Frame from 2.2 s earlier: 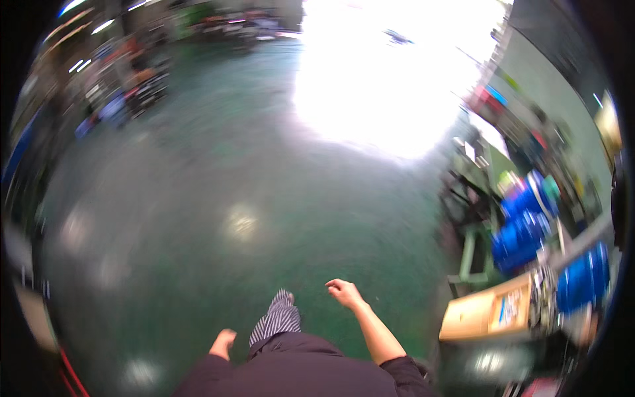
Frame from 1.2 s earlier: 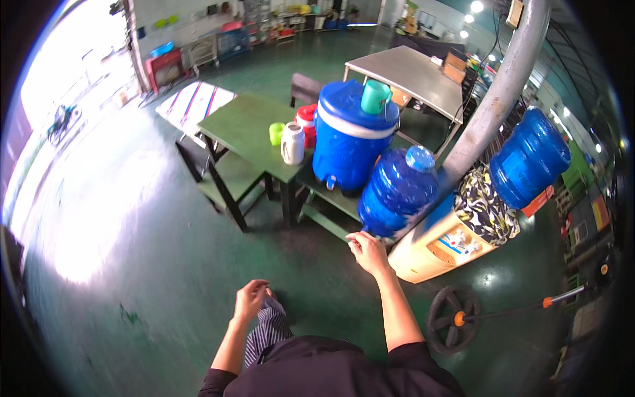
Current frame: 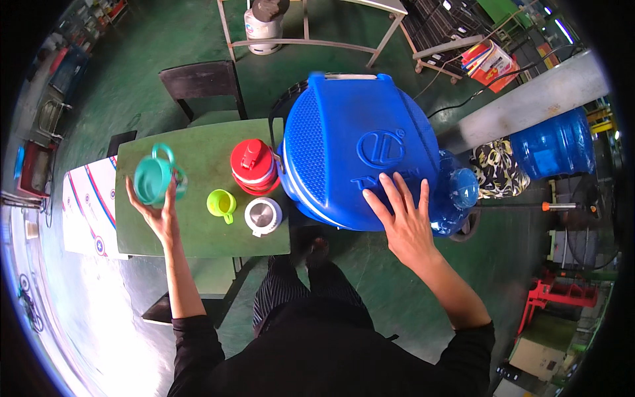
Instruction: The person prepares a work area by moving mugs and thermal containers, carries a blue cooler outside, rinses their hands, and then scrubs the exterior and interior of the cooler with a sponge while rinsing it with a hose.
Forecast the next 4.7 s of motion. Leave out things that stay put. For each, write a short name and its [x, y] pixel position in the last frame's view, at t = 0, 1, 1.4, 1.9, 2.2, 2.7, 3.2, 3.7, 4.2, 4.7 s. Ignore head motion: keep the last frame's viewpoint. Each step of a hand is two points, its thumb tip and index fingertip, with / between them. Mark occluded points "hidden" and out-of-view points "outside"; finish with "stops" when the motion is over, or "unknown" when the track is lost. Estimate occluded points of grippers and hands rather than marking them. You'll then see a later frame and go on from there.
teal plastic mug: [155, 179] [175, 215] stops
blue cooler with black handle: [359, 154] [359, 154] [342, 169] [345, 161] [356, 153] [348, 159] stops
red insulated jug: [254, 166] [254, 166] [254, 166] [254, 166] [254, 166] [254, 166] [247, 160] [201, 143] [137, 179] [123, 198]
white thermal tumbler: [263, 215] [263, 215] [263, 215] [263, 215] [263, 215] [263, 215] [259, 221] [252, 191] [225, 163] [166, 157]
left hand: [173, 183]/[127, 180] [175, 217]/[149, 219] [300, 226]/[283, 205] [329, 225]/[324, 209] [346, 226]/[338, 211] [220, 225]/[210, 216] [236, 174]/[219, 159] [192, 157]/[181, 144] [140, 196]/[126, 188] [130, 219]/[115, 211]
right hand: [394, 218]/[371, 190] [390, 208]/[386, 169] [359, 79]/[361, 93] [407, 93]/[413, 86] [413, 124]/[407, 85] [292, 265]/[280, 239] [265, 244]/[284, 217] [263, 211]/[272, 188] [247, 176]/[244, 158] [189, 161]/[181, 147]

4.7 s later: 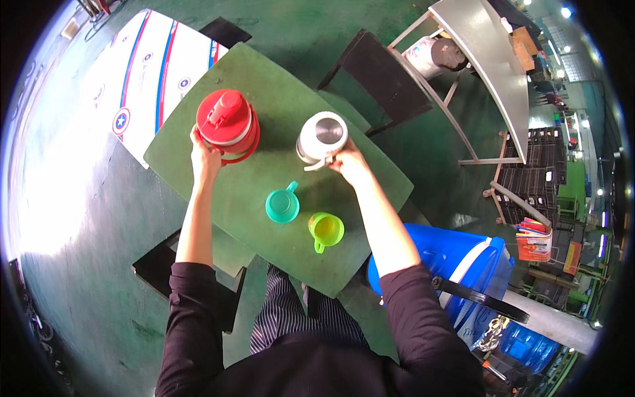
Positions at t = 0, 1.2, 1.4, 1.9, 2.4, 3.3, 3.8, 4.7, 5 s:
blue cooler with black handle: [456, 278] [456, 288] [451, 278] [425, 377] outside [106, 311] [69, 218] [48, 122] [46, 99]
white thermal tumbler: [322, 139] [300, 123] [300, 123] [300, 123] [300, 123] [300, 123] [300, 123] hidden hidden
left hand: [210, 150]/[198, 124] [257, 241]/[235, 217] [254, 321]/[240, 311] outside outside outside/[211, 396] [62, 322]/[63, 321] unknown
right hand: [338, 163]/[334, 135] [508, 325]/[526, 300] [511, 311]/[521, 300] outside unknown

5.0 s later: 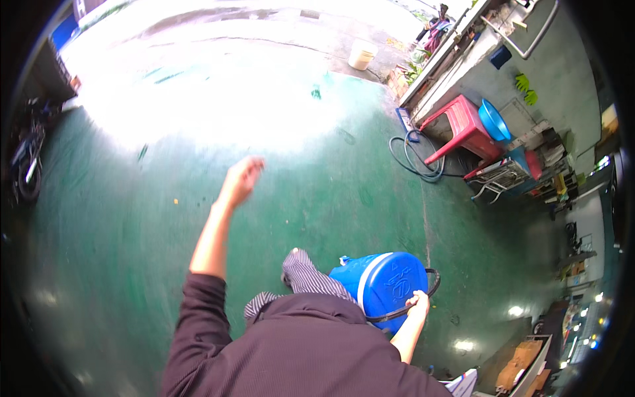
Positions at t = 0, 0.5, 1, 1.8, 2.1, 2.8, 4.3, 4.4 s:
blue cooler with black handle: [382, 288] [373, 164] [369, 84] [346, 10] [341, 3] [362, 9] [412, 57] [413, 55]
left hand: [256, 170]/[261, 164] [183, 237]/[180, 241] [265, 31]/[266, 32] [259, 2]/[256, 4] outside/[294, 0] [315, 7]/[314, 9] [383, 27]/[382, 28] [387, 28]/[387, 29]
right hand: [417, 291]/[420, 295] [404, 158]/[407, 159] [390, 72]/[391, 74] [355, 3]/[357, 4] [348, 0]/[349, 1] [365, 7]/[365, 7] [412, 50]/[415, 52] [411, 48]/[414, 49]

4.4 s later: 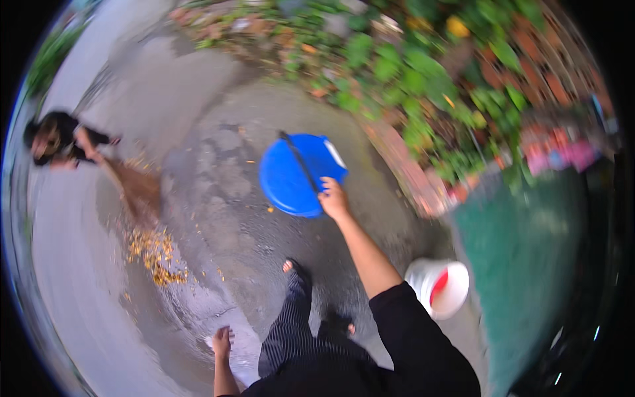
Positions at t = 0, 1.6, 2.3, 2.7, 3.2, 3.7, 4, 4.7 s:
blue cooler with black handle: [302, 175] [377, 185] [377, 185] [377, 185] [377, 185] [377, 185] [377, 185] hidden
white bucket with red scoop: [438, 288] [434, 280] [440, 255] [440, 237] stops
left hand: [227, 329]/[229, 327] [421, 276]/[416, 269] [423, 253]/[418, 250] [425, 231]/[420, 229] [429, 260]/[417, 258] [492, 257]/[489, 252] [499, 233]/[496, 233] [535, 178]/[533, 178]
right hand: [321, 195]/[323, 179] [455, 285]/[457, 287] [463, 256]/[465, 257] [465, 236]/[465, 237] [473, 269]/[475, 264] [511, 265]/[510, 264] [518, 236]/[517, 233] [548, 224]/[547, 223]

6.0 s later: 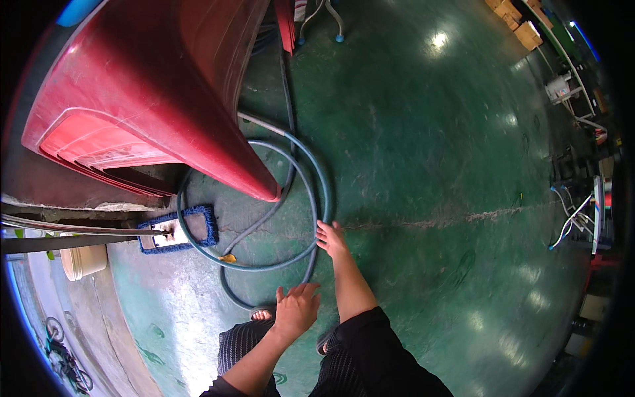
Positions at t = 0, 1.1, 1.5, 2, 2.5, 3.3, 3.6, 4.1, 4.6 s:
blue-gray hose with pipe nozzle: [325, 223] [375, 251] [396, 333] outside hidden hidden hidden hidden hidden
left hand: [316, 298]/[315, 288] [393, 263]/[384, 271] outside/[346, 390] outside unknown
right hand: [313, 226]/[328, 221] [342, 334]/[343, 323] [430, 258]/[401, 259] outside unknown

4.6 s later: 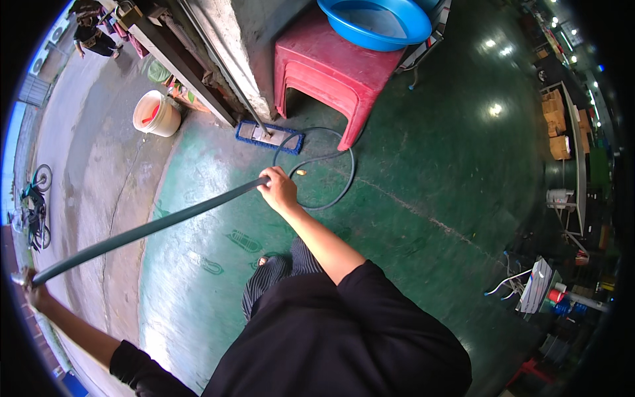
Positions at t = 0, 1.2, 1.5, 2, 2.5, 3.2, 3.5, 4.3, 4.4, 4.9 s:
blue-gray hose with pipe nozzle: [154, 226] [143, 200] [145, 200] [178, 233] [248, 243] [120, 242] [108, 210] [113, 88] [113, 79] [99, 30]
right hand: [259, 183]/[264, 178] [242, 165]/[240, 169] [274, 144]/[265, 148] [297, 127]/[294, 131] [211, 87]/[213, 87] [306, 56]/[304, 62] [307, 83]/[308, 84] [106, 102]/[114, 100] [103, 90]/[110, 85] [92, 43]/[98, 36]

